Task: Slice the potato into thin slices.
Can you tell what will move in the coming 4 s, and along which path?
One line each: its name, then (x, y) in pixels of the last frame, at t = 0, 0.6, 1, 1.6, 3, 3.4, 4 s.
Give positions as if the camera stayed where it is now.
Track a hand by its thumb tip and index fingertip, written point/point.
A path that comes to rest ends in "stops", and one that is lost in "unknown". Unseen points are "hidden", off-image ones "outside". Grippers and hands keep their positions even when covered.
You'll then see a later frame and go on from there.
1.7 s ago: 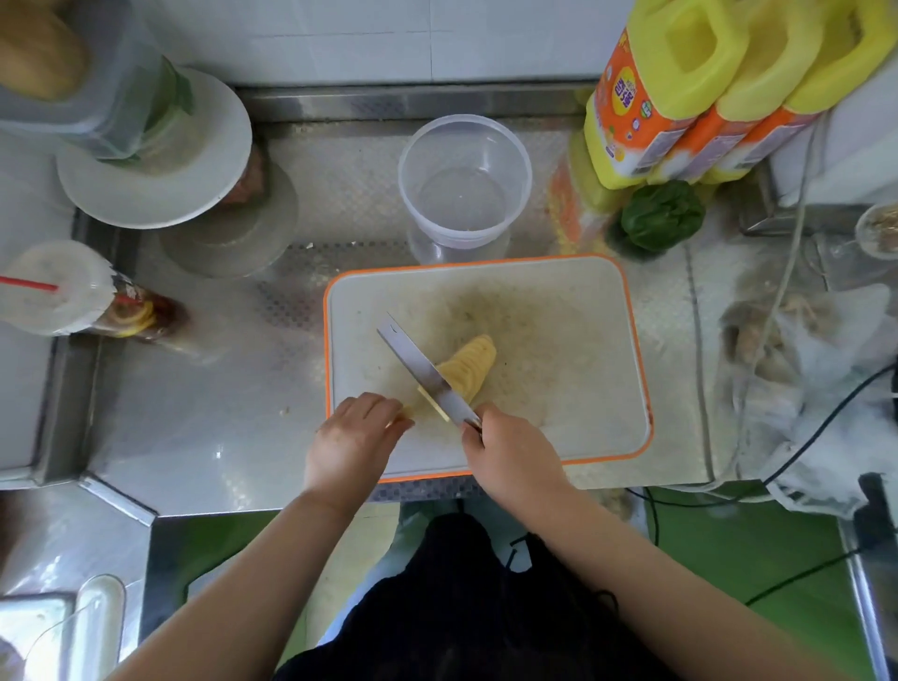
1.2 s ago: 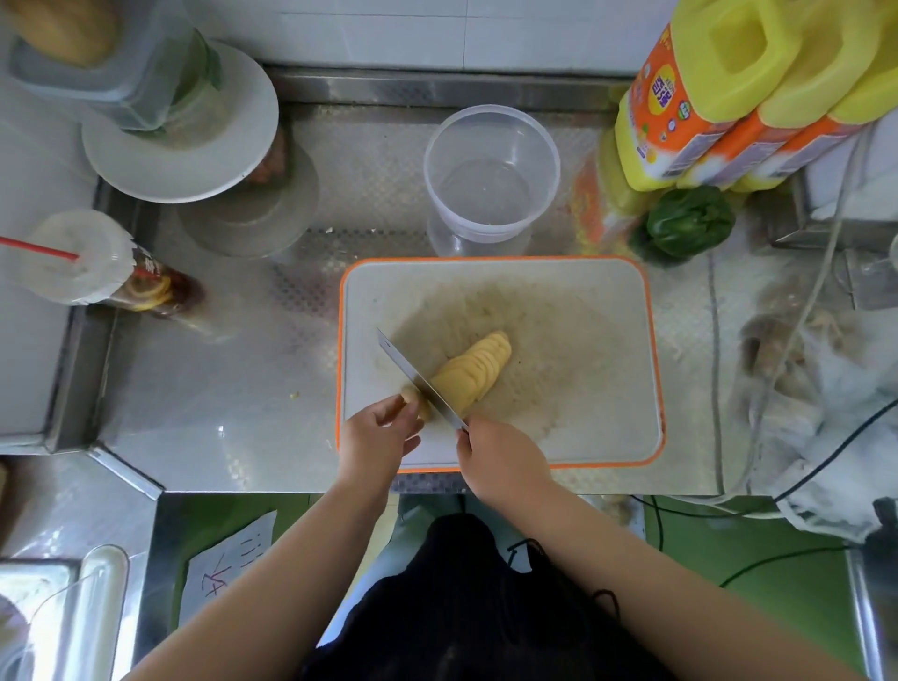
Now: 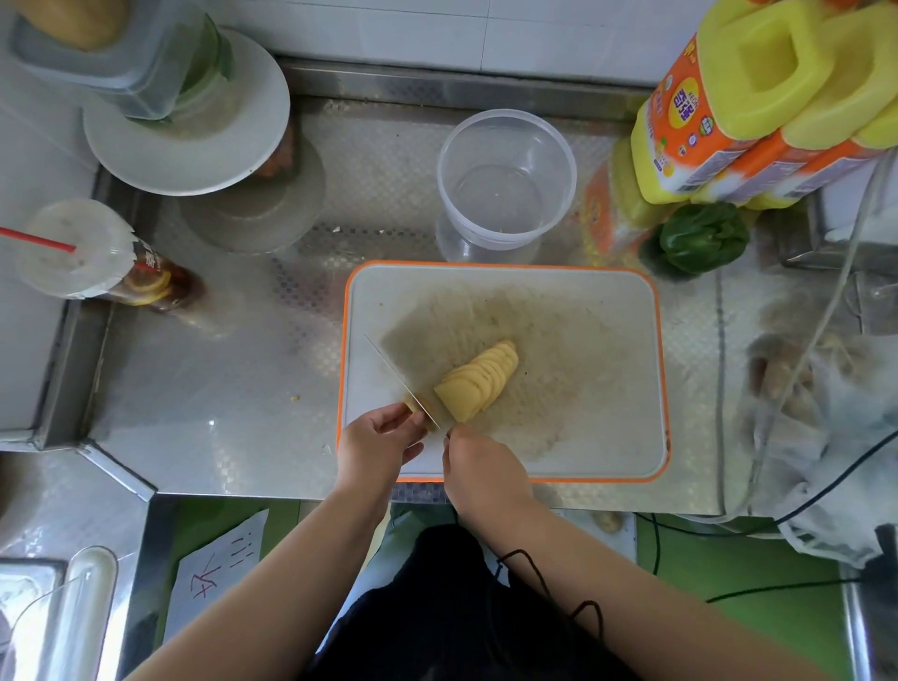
steel cleaver: (411, 385) (424, 394) (445, 422) (454, 401) (417, 404) (405, 386) (401, 381)
left hand: (421, 410)/(413, 405) (433, 392)/(410, 369) (480, 395)/(447, 367) (490, 325)/(471, 325) (413, 407)/(413, 419) (412, 408)/(412, 422) (416, 398)/(399, 394)
right hand: (454, 446)/(453, 442) (448, 439)/(449, 419) (450, 436)/(458, 403) (465, 425)/(469, 419) (459, 448)/(460, 450) (455, 440)/(454, 447) (454, 437)/(449, 428)

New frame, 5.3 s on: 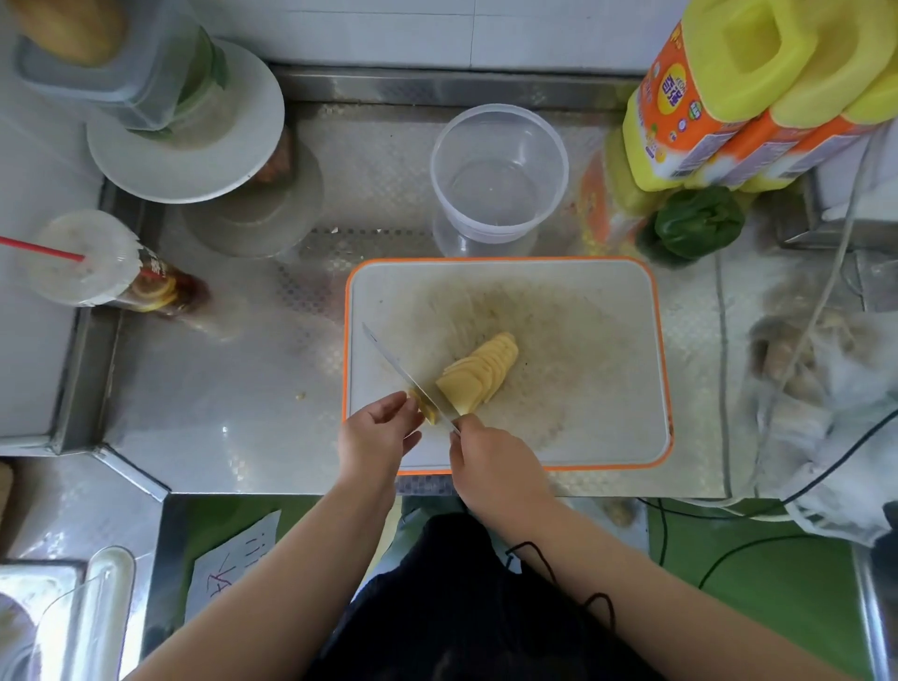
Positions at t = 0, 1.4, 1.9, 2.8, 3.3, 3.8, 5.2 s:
steel cleaver: (413, 381) (399, 380) (397, 379) (404, 367) (396, 370) (457, 346) (429, 384)
left hand: (413, 400)/(406, 396) (414, 403)/(409, 393) (415, 402)/(410, 393) (412, 403)/(412, 391) (410, 400)/(410, 394) (436, 391)/(410, 374) (421, 432)/(414, 413)
right hand: (454, 430)/(457, 428) (454, 434)/(450, 429) (452, 432)/(447, 425) (453, 428)/(451, 415) (442, 426)/(445, 403) (492, 414)/(493, 391) (466, 435)/(474, 436)

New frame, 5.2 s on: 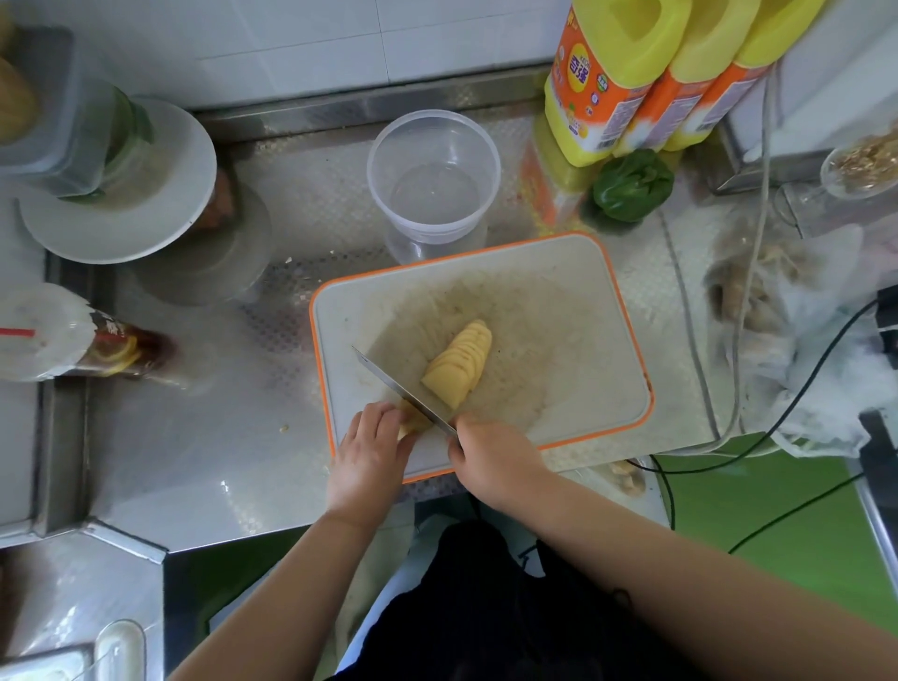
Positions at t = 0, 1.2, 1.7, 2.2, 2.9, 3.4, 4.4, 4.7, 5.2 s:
steel cleaver: (407, 389) (405, 387) (390, 398) (400, 396) (385, 395) (386, 406) (385, 407) (381, 405) (380, 400)
left hand: (410, 438)/(399, 421) (404, 420)/(408, 416) (401, 422)/(405, 420) (399, 423)/(405, 421) (395, 428)/(401, 423) (395, 428)/(397, 426) (387, 438)/(397, 427) stops
right hand: (452, 430)/(462, 431) (455, 446)/(453, 442) (451, 446)/(453, 443) (445, 437)/(452, 443) (446, 452)/(444, 446) (436, 447)/(443, 451) (428, 448)/(438, 454) stops

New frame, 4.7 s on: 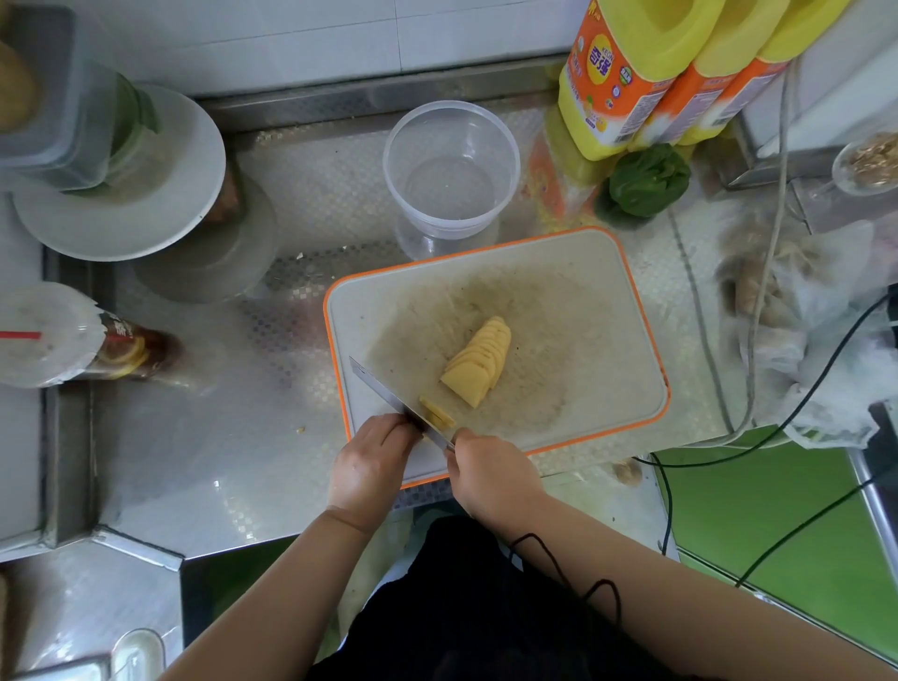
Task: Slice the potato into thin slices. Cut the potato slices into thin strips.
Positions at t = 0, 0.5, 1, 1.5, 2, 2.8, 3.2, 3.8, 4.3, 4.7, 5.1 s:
steel cleaver: (403, 404) (401, 399) (417, 403) (421, 395) (422, 410) (454, 423) (462, 432) (458, 382) (478, 372) (458, 383) (459, 382)
small potato end piece: (431, 417) (433, 416) (437, 415) (439, 414) (444, 431) (444, 435) (444, 437) (444, 437) (441, 416) (437, 422) (434, 430)
left hand: (407, 435)/(415, 429) (411, 434)/(417, 425) (429, 430)/(429, 428) (424, 432)/(431, 425) (425, 415)/(424, 406) (456, 404)/(439, 417) (482, 380)/(440, 406) (448, 390)/(439, 366) (423, 438)/(445, 383) (429, 431)/(442, 388) (418, 434)/(429, 403)
right hand: (448, 446)/(459, 451) (452, 451)/(455, 452) (474, 444)/(478, 444) (483, 446)/(480, 444) (466, 433)/(478, 412) (456, 435)/(473, 404) (457, 434)/(476, 392) (502, 427)/(517, 418) (519, 425)/(537, 417) (503, 429)/(518, 422) (500, 423)/(509, 416)

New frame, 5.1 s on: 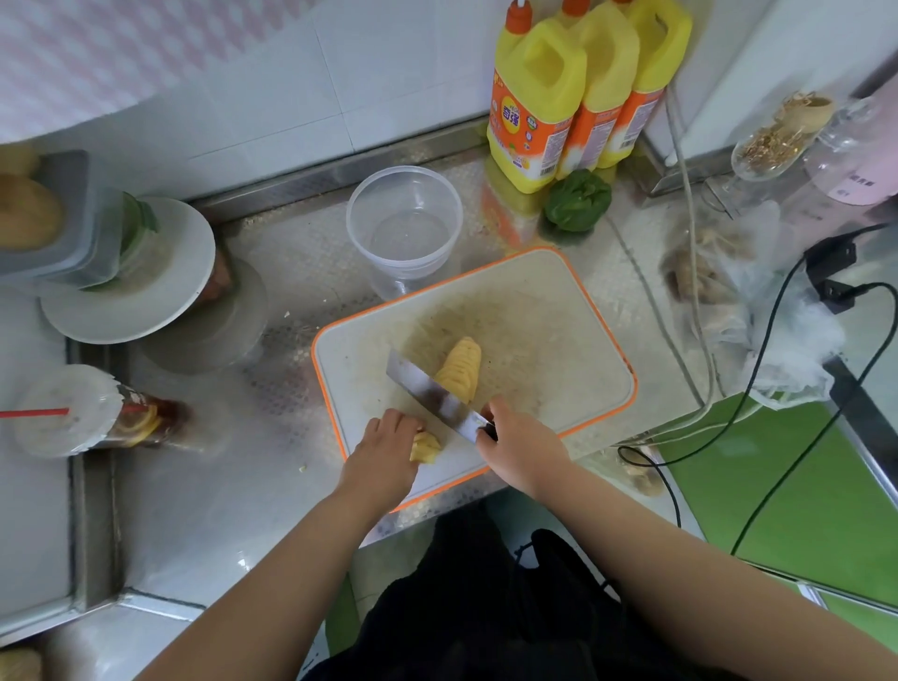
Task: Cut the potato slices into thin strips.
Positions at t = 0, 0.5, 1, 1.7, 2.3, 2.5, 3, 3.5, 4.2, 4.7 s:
steel cleaver: (438, 397) (454, 369) (446, 376) (435, 383) (444, 380) (443, 380) (441, 378) (435, 380) (430, 393) (430, 389)
small potato end piece: (424, 447) (420, 417) (421, 420) (417, 415) (427, 412) (427, 411) (419, 407) (414, 419) stops
row of potato slices: (459, 371) (476, 356) stops
left hand: (410, 454)/(417, 425) (415, 427)/(408, 404) (442, 437)/(406, 389) (425, 427)/(406, 411) (437, 426)/(397, 387) (438, 421)/(411, 392) (440, 407)/(393, 396) (413, 446)/(393, 409) (415, 439)/(394, 404) (422, 410)/(395, 399)
right hand: (480, 428)/(489, 422) (492, 408)/(499, 407) (487, 415)/(495, 412) (476, 423)/(484, 422) (485, 416)/(497, 414) (485, 415)/(495, 415) (483, 410)/(486, 406) (483, 414)/(483, 408) (477, 418)/(473, 410) (478, 415)/(477, 413)

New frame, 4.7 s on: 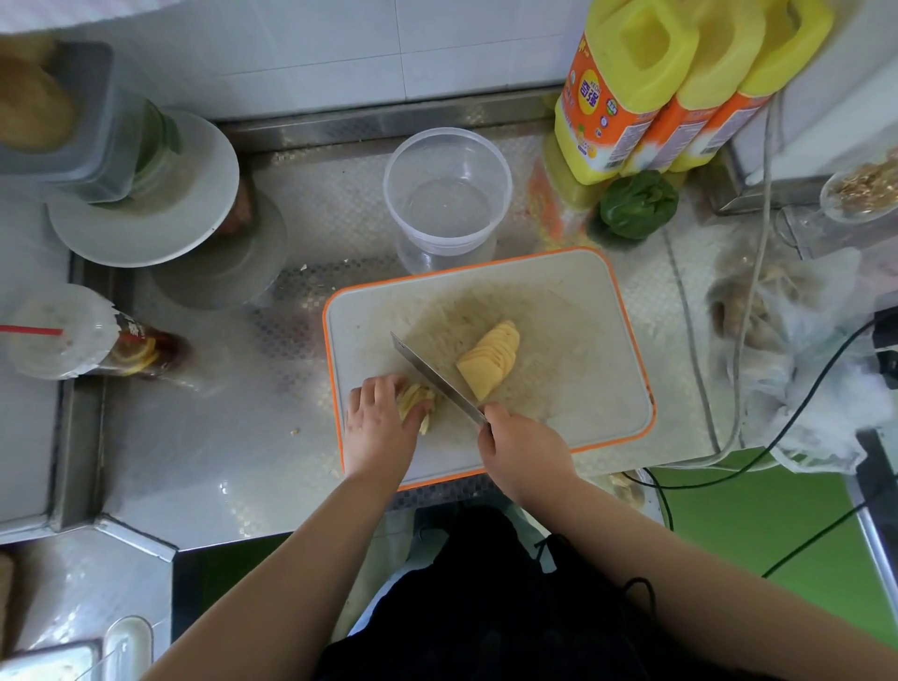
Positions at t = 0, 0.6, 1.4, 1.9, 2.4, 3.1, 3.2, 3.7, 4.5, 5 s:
steel cleaver: (439, 381) (446, 376) (425, 385) (423, 385) (418, 392) (415, 392) (416, 396) (428, 384) (418, 400) (410, 403)
small potato end piece: (415, 406) (421, 407) (421, 398) (423, 403) (427, 414) (428, 411) (429, 409) (428, 420) (431, 408) (430, 403)
left hand: (426, 398)/(401, 382) (438, 420)/(411, 389) (426, 408)/(423, 408) (420, 410)/(416, 406) (413, 408)/(414, 405) (417, 412)/(415, 410) (419, 414)/(417, 412) (420, 417)/(419, 417) (414, 418)/(416, 417) (411, 421)/(411, 422)
right hand: (484, 419)/(483, 414) (484, 418)/(494, 432) (482, 422)/(483, 420) (476, 415)/(487, 422) (482, 429)/(481, 425) (470, 424)/(480, 432) (472, 428)/(478, 432) (469, 418)/(484, 428) (467, 433)/(476, 441) (465, 435)/(477, 445)

